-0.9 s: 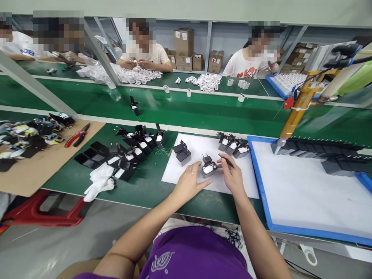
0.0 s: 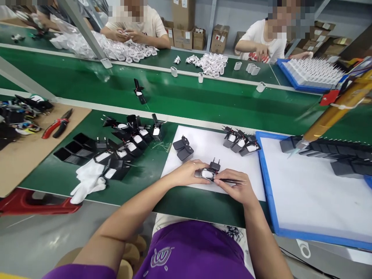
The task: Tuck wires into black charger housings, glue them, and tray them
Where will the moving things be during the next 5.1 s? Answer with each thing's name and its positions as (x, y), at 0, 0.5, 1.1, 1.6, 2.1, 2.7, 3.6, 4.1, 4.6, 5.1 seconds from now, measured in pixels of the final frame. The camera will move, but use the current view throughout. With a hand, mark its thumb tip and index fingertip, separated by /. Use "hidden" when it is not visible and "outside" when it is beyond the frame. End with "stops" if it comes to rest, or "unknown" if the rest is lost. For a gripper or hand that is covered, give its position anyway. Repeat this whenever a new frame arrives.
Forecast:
black tweezers: (231, 181) (230, 185) (231, 177) (230, 178) (242, 171) (238, 171) (247, 168) (245, 168) stops
black charger housing: (139, 92) (139, 92) (139, 92) (139, 92) (139, 92) (181, 91) (170, 115) (164, 128) stops
left hand: (209, 185)/(211, 170) (209, 184)/(211, 170) (211, 184)/(212, 171) (210, 184)/(211, 171) (201, 163)/(197, 147) (187, 102)/(176, 85) (187, 135)/(186, 111) (218, 175)/(218, 161) (212, 176)/(219, 165) (218, 179)/(219, 168)
right hand: (217, 181)/(214, 182) (215, 181)/(212, 184) (219, 177)/(217, 178) (216, 178)/(214, 179) (232, 168)/(234, 171) (226, 166)/(227, 168) (237, 162)/(236, 164) (235, 163)/(234, 164) stops

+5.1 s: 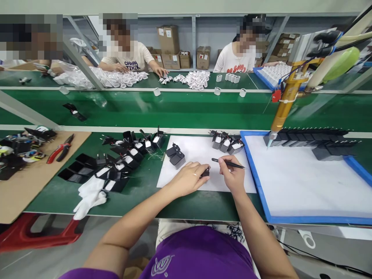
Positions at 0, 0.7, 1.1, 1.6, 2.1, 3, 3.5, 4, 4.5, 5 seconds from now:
black tweezers: (228, 163) (227, 165) (218, 165) (218, 165) (216, 165) (214, 166) (212, 167) (238, 160) (240, 163) (227, 172)
black charger housing: (205, 172) (204, 175) (205, 176) (206, 176) (202, 175) (199, 176) (181, 165) stops
black charger housing: (217, 141) (217, 141) (217, 141) (217, 141) (217, 141) (217, 141) (217, 141) (217, 141) (212, 153) (201, 175)
left hand: (209, 178)/(209, 168) (210, 181)/(209, 172) (211, 183)/(208, 171) (210, 182)/(209, 170) (202, 176)/(206, 168) (198, 183)/(200, 170) (183, 171)/(179, 160) (218, 152)/(216, 140) (209, 164)/(209, 149) (202, 184)/(201, 168)
right hand: (220, 160)/(219, 163) (218, 160)/(217, 163) (210, 168)/(208, 166) (210, 175)/(209, 167) (209, 176)/(206, 167) (205, 175)/(207, 168) (203, 175)/(203, 168) (233, 156)/(231, 152) (234, 159)/(232, 150) (214, 170)/(215, 173)

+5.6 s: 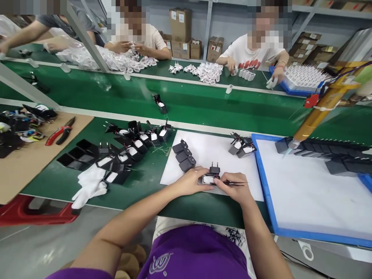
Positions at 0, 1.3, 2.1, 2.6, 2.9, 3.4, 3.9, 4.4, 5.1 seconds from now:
black tweezers: (232, 183) (231, 199) (243, 186) (248, 181) (246, 180) (243, 180) (240, 179) (230, 178) (229, 176)
black charger housing: (210, 179) (210, 183) (212, 184) (213, 178) (214, 177) (216, 182) (214, 184) (216, 186) (213, 184)
left hand: (214, 188)/(213, 177) (214, 193)/(214, 182) (215, 195)/(214, 184) (221, 187)/(223, 170) (217, 183)/(220, 171) (217, 186)/(224, 169) (221, 193)/(220, 180) (217, 196)/(217, 177) (213, 181)/(218, 179)
right hand: (214, 181)/(223, 190) (215, 188)/(220, 195) (230, 181)/(234, 189) (238, 169)/(242, 180) (237, 169)/(240, 179) (235, 169)/(238, 178) (232, 170)/(235, 177) (221, 184)/(222, 178) (220, 182)/(222, 177)

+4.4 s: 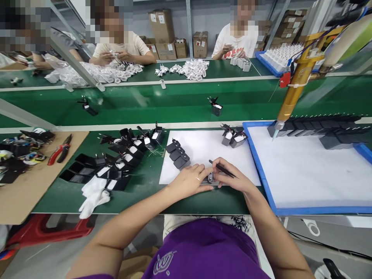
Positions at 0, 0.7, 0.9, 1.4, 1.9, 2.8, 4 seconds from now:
black tweezers: (223, 169) (222, 168) (223, 163) (215, 159) stops
black charger housing: (210, 178) (207, 177) (204, 177) (207, 179) (207, 181) (209, 180) (194, 176)
black charger housing: (216, 107) (216, 107) (216, 107) (226, 102) (200, 115) (158, 137) (157, 136)
left hand: (213, 188)/(212, 170) (207, 174)/(212, 171) (207, 174)/(212, 172) (206, 178)/(213, 175) (210, 196)/(216, 174) (211, 192)/(215, 174) (181, 178)/(176, 164)
right hand: (214, 176)/(214, 170) (212, 174)/(214, 169) (218, 165)/(214, 161) (225, 109)/(229, 94) unknown

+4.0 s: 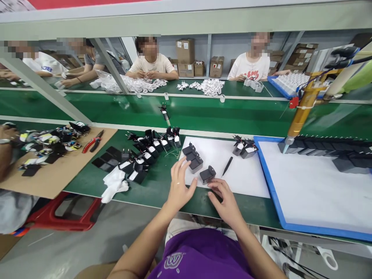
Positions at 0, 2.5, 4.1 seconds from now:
black charger housing: (196, 164) hidden (325, 156)
pair of closed black chargers: (191, 153) hidden (344, 155)

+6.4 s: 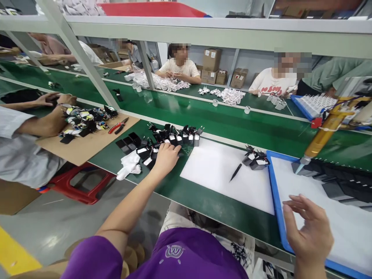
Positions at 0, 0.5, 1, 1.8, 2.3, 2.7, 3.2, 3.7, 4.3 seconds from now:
black tweezers: (235, 172) (235, 172) (233, 176) hidden hidden (256, 186) (248, 179) (251, 186) (245, 189)
closed black charger: (170, 149) (210, 161) (213, 174) (211, 152) stops
black charger housing: (259, 162) (259, 162) (259, 162) (260, 160) (234, 172) (229, 176) (229, 178) stops
left hand: (177, 154)/(180, 148) (214, 174)/(221, 173) (209, 195)/(216, 196) (210, 155)/(212, 148) (226, 184)/(228, 164) (231, 183)/(232, 172) (228, 186)/(231, 174) stops
right hand: (282, 208)/(299, 194) (250, 174)/(259, 163) (239, 178)/(232, 172) (256, 162)/(268, 154) (229, 174)/(240, 166) (254, 178)/(247, 173) (238, 176)/(239, 179) (237, 181)/(237, 184) (233, 185)/(230, 186)

